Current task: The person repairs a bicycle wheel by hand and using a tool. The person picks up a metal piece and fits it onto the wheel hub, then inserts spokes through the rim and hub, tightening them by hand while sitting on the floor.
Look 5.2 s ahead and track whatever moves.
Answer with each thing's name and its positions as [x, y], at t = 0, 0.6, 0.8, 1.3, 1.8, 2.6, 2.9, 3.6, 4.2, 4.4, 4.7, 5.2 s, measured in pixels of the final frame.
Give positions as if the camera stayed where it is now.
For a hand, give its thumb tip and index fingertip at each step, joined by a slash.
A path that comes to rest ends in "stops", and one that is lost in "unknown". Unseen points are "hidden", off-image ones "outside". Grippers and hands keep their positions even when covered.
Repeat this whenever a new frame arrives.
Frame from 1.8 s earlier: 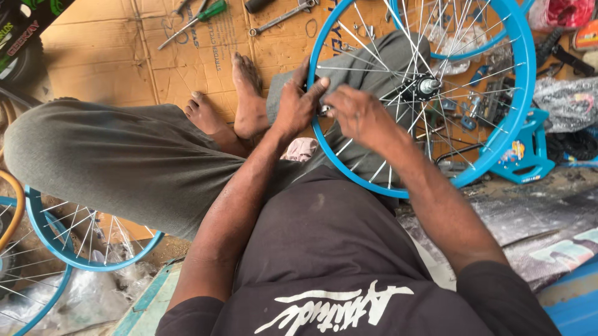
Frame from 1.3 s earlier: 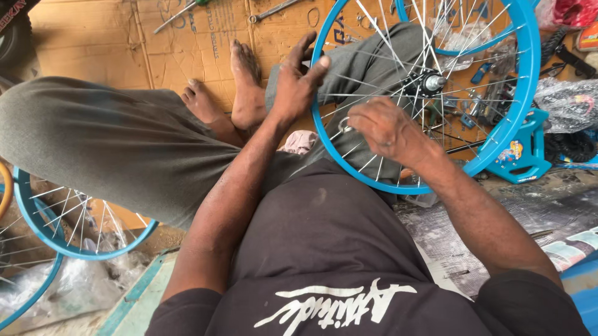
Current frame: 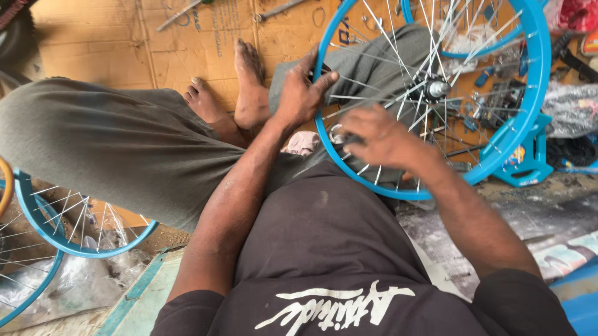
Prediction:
round metal spoke wrench: [337, 135] [338, 134] [338, 131] [335, 112] [331, 118] [332, 121] [328, 125] [321, 124] [325, 126] [331, 126] [321, 122] [327, 123]
left hand: [335, 72]/[319, 39] [337, 70]/[323, 40] [339, 71]/[323, 41] [336, 72]/[319, 41] [335, 74]/[319, 44] [333, 77]/[318, 49] stops
right hand: [349, 144]/[342, 125] [342, 134]/[341, 124] [348, 128]/[341, 121] [348, 115]/[341, 108] [339, 119]/[329, 109] [334, 137]/[336, 112] [333, 126]/[335, 117] [328, 130]/[332, 122] [333, 135]/[331, 116] [332, 133]/[331, 114] [329, 129]/[334, 121] [329, 129]/[329, 116]

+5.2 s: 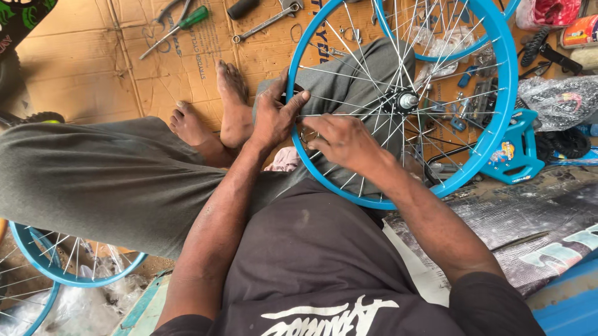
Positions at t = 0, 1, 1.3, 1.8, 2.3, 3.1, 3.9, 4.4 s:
round metal spoke wrench: [309, 137] [324, 133] [341, 158] [330, 136] [317, 142] stops
right hand: [312, 142]/[311, 130] [324, 146]/[329, 141] [338, 165]/[341, 160] [331, 143]/[332, 135] [319, 152]/[317, 135] [324, 154]/[322, 138] [323, 155]/[319, 138] [348, 160]/[341, 157]

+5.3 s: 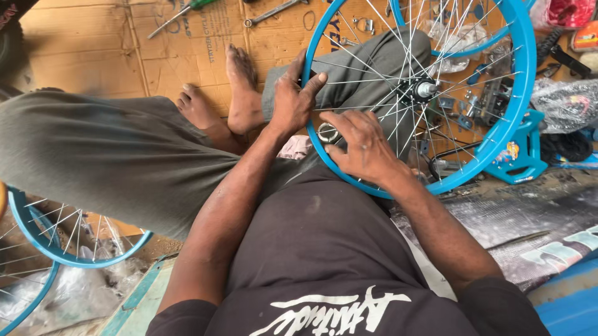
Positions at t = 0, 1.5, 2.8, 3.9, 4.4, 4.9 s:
blue spoked bicycle wheel: [420, 89] [426, 92] [424, 107] [418, 83] [422, 79] [416, 71]
round metal spoke wrench: [328, 133] hidden hidden hidden [347, 122] [337, 96]
left hand: [326, 77]/[307, 51] [328, 81]/[311, 51] [314, 89]/[294, 61] [328, 79]/[312, 52] [322, 76]/[307, 52] [299, 62]/[289, 43]
right hand: [333, 144]/[327, 116] [431, 115]/[448, 99] [374, 98]/[375, 99] [555, 116]/[554, 113] [356, 135]/[354, 125] [342, 105]/[343, 99]

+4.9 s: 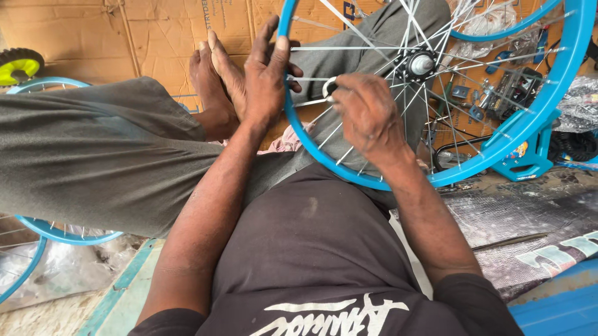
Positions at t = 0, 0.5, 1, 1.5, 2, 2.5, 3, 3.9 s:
blue spoked bicycle wheel: [425, 62] [424, 73] [430, 74] [427, 76] [427, 78] [425, 79] [427, 82] [404, 65]
round metal spoke wrench: [331, 90] [333, 119] [325, 134] [323, 137] [325, 136] [322, 137] [325, 138] [313, 103]
left hand: [288, 44]/[278, 18] [317, 61]/[298, 25] [305, 51]/[303, 29] [312, 53]/[299, 27] [316, 54]/[302, 25] [319, 60]/[303, 28] [317, 62]/[302, 28] [305, 59]/[286, 30]
right hand: [336, 100]/[337, 95] [344, 126]/[337, 121] [333, 148]/[326, 134] [332, 133]/[329, 128] [338, 132]/[330, 126] [338, 133]/[329, 129] [332, 145]/[320, 129] [323, 104]/[314, 92]

